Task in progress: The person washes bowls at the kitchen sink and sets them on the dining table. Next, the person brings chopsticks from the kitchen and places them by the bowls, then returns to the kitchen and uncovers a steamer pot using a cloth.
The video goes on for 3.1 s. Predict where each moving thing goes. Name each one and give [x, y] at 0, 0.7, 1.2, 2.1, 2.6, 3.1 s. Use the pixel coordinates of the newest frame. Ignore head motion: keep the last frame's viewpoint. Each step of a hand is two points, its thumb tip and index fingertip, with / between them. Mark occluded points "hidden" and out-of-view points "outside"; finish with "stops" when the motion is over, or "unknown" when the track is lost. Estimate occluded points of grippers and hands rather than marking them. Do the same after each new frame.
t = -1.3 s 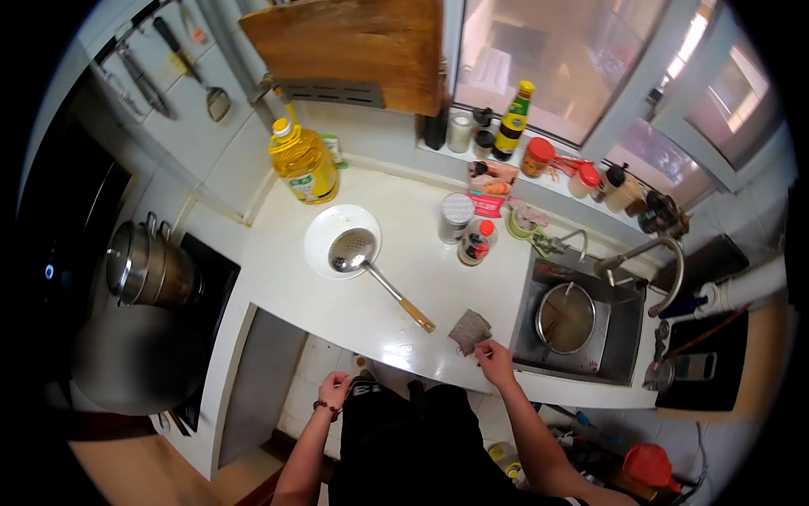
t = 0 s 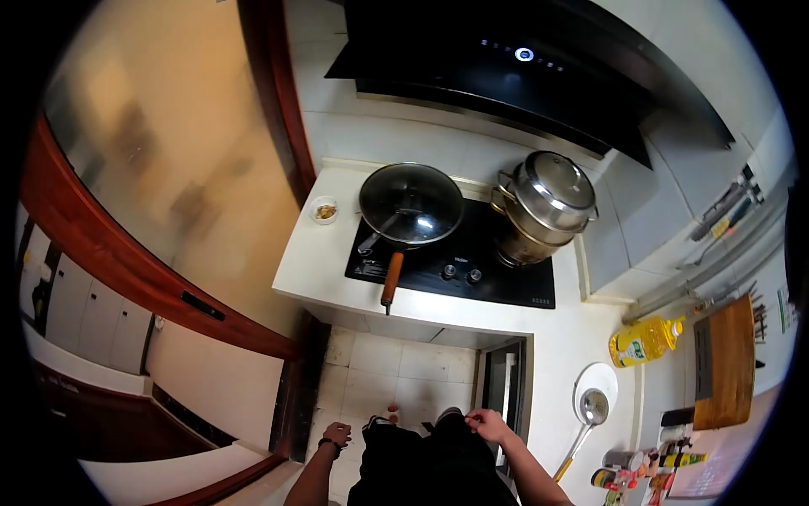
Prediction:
left hand: [350, 427]/[346, 428] [338, 447]/[338, 448] [318, 455]/[319, 457] [280, 363]/[283, 365] [266, 402]/[269, 403] [261, 475]/[263, 473]
right hand: [467, 421]/[468, 419] [441, 369]/[443, 372] [421, 389]/[426, 391] [299, 222]/[294, 212] [276, 371]/[272, 371] [288, 383]/[290, 377]

